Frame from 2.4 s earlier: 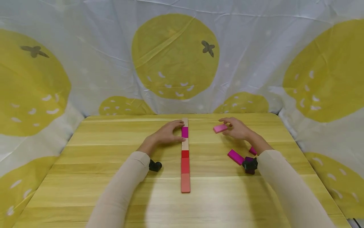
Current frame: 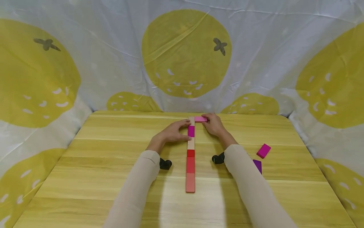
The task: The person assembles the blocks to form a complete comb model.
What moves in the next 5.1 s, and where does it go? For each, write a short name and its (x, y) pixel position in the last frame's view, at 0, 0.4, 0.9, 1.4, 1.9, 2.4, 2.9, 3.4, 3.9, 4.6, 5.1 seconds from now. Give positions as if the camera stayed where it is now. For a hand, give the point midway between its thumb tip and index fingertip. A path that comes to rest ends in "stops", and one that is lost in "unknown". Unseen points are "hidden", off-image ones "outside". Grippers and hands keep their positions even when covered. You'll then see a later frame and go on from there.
magenta block: (243, 159) (243, 159) (243, 159) (243, 159) (243, 159) (243, 159) (243, 159) (243, 159) (242, 157) (234, 146) (220, 133)
right hand: (199, 119) (198, 119) (198, 118) (198, 119) (203, 117) (214, 124) (223, 131) (229, 140) (233, 155) (227, 146) (214, 134)

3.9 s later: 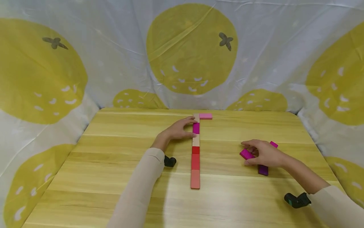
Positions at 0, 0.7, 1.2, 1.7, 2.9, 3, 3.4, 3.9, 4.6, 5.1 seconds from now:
magenta block: (248, 155) (239, 143) (225, 131) (216, 128) (206, 125) stops
right hand: (239, 153) (233, 144) (219, 132) (210, 129) (204, 124) (206, 125) (206, 125) (206, 122) (210, 121) (221, 126)

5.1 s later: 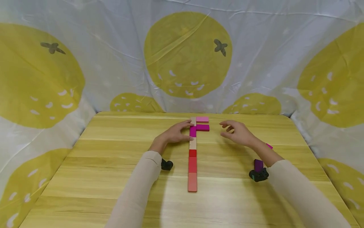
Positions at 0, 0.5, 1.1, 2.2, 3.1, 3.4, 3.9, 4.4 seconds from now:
purple block: (259, 167) (259, 167) (259, 167) (259, 168) (255, 164) (245, 155) (227, 144) (212, 139)
right hand: (217, 129) (230, 141) (245, 153) (254, 172) (247, 168) (238, 157) (221, 146) (206, 140)

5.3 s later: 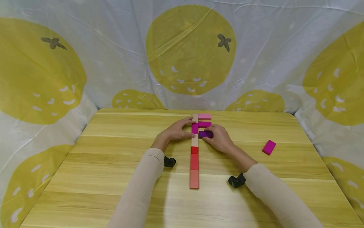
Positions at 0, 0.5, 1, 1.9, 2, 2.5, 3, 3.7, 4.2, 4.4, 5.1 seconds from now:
magenta block: (269, 147) (269, 147) (269, 147) (269, 147) (269, 147) (269, 147) (269, 148) (270, 148) (270, 150) (269, 151) (248, 145)
right hand: (199, 135) (201, 135) (201, 135) (206, 135) (208, 135) (228, 134) (240, 134) (256, 150) (263, 155) (262, 154) (241, 148)

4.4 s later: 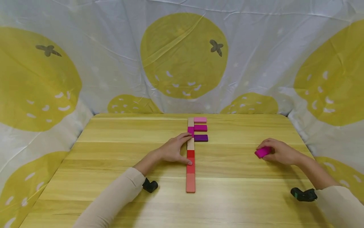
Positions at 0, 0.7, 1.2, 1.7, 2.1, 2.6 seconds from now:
magenta block: (263, 152) (242, 147) (228, 145) (215, 146) (206, 147) (202, 147)
right hand: (257, 155) (236, 150) (222, 148) (209, 147) (201, 148) (197, 149)

